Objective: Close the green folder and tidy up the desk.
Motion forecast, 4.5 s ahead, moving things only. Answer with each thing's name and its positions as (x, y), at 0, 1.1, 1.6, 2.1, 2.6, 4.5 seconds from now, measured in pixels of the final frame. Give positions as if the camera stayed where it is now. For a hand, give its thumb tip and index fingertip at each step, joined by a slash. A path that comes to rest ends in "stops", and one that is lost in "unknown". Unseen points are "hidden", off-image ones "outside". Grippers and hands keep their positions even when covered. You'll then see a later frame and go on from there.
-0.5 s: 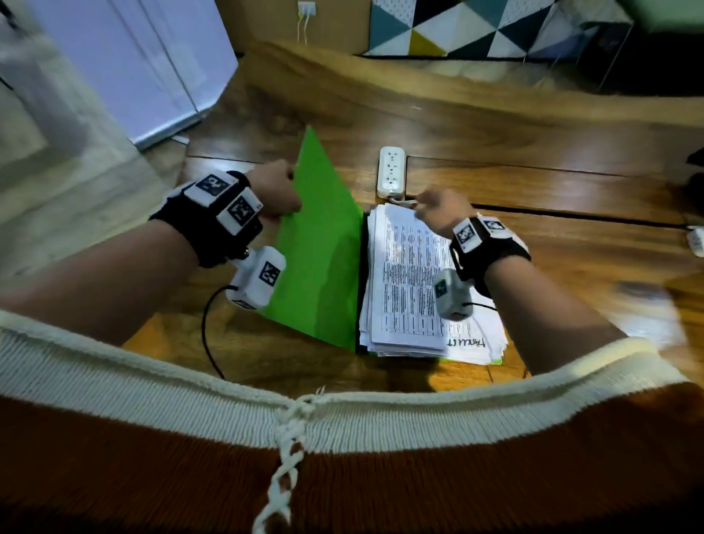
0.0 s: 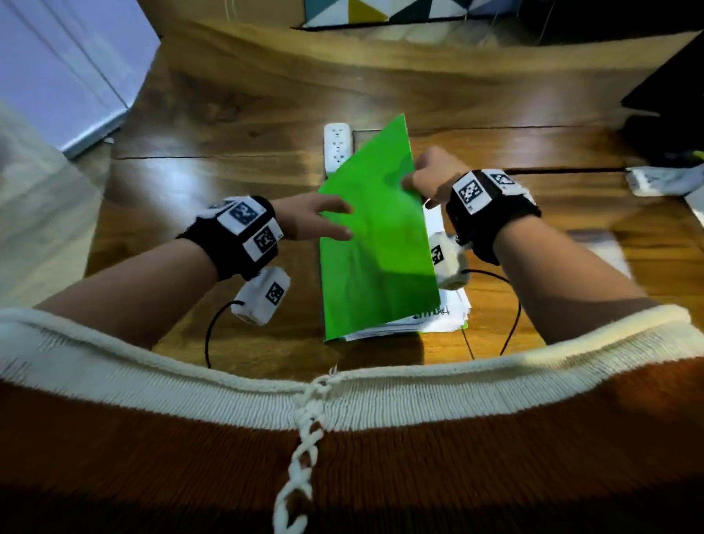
green folder with papers: (385, 248) (388, 260) (391, 257) (382, 248) (380, 250) (267, 173)
left hand: (358, 235)/(351, 209) (351, 243)/(309, 233) (357, 239)/(309, 228) (354, 229)/(301, 222) (344, 236)/(293, 220) (237, 169)/(204, 146)
right hand: (399, 182)/(404, 187) (433, 231)/(437, 224) (447, 222)/(451, 221) (435, 219)/(436, 214) (429, 229)/(434, 225) (309, 173)/(316, 149)

